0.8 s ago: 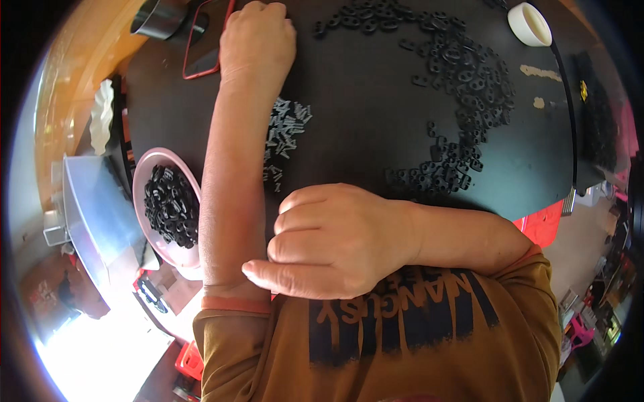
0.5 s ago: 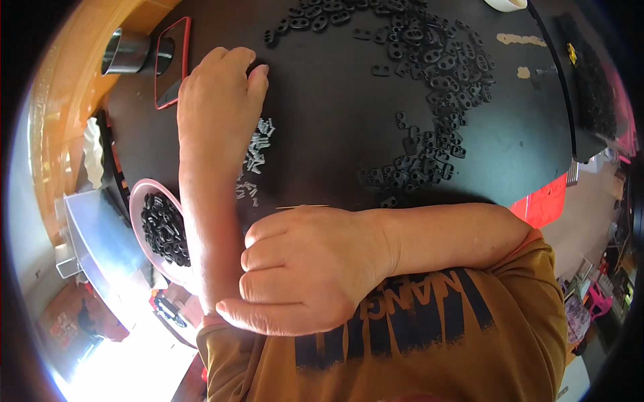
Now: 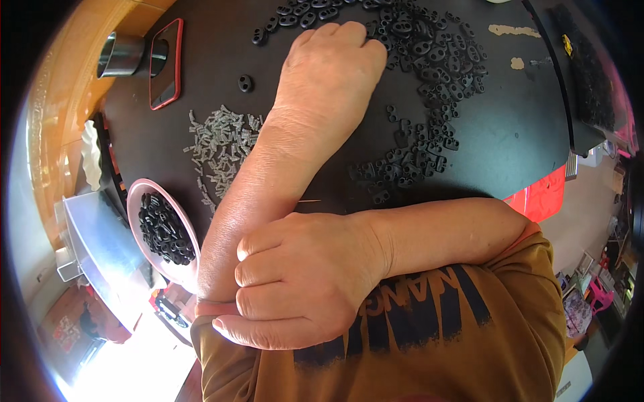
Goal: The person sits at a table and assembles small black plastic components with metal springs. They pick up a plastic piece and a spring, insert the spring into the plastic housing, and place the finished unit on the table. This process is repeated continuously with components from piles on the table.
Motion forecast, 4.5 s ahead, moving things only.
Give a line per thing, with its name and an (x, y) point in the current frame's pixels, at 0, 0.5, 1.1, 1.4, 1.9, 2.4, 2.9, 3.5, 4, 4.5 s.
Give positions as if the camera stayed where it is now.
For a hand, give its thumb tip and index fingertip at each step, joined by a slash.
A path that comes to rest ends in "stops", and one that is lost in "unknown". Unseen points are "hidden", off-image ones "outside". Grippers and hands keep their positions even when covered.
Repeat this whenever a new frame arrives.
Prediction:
flat black plastic insert: (344, 96) (314, 137) (231, 190) (248, 182) (263, 131) hidden hidden hidden hidden hidden
small metal spring: hidden hidden hidden hidden hidden (264, 128) (231, 177) (240, 175) stops
left hand: (367, 65)/(364, 56) (312, 146)/(298, 141) (248, 197)/(230, 194) (268, 202)/(251, 188) (238, 189)/(234, 166) (231, 193)/(228, 171) (228, 190)/(228, 170) (247, 185)/(241, 182) (249, 187)/(239, 186) (245, 187)/(237, 186)
right hand: (268, 323)/(245, 314) (259, 316)/(236, 303) (246, 199)/(233, 181) (258, 188)/(248, 172) (277, 128)/(275, 122) (273, 120)/(271, 117) (231, 171)/(234, 156) (247, 174)/(232, 163) (246, 179)/(233, 154) (255, 178)/(234, 152)

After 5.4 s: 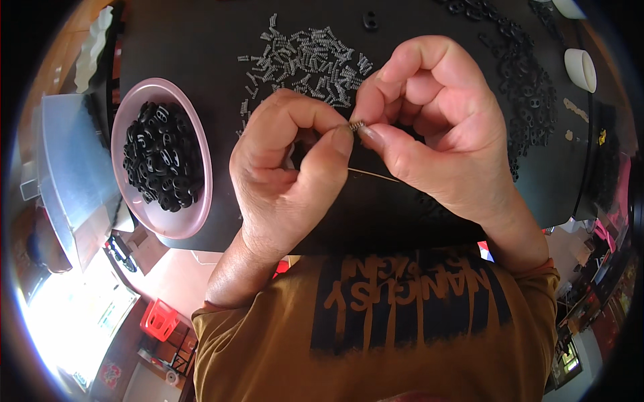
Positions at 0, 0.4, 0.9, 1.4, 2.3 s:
small metal spring: (353, 127) (357, 131) (357, 136) (353, 134) (367, 117)
small metal spring: (360, 125) (363, 127) (364, 135) (377, 93) (374, 82)
left hand: (341, 139)/(334, 133) (340, 132)/(341, 132) (326, 137)/(339, 131) (331, 140)/(335, 131) (334, 135)/(335, 113)
right hand: (377, 131)/(384, 72) (376, 140)/(386, 82) (365, 142)/(388, 94) (392, 98)/(382, 83) (385, 122)/(375, 112)

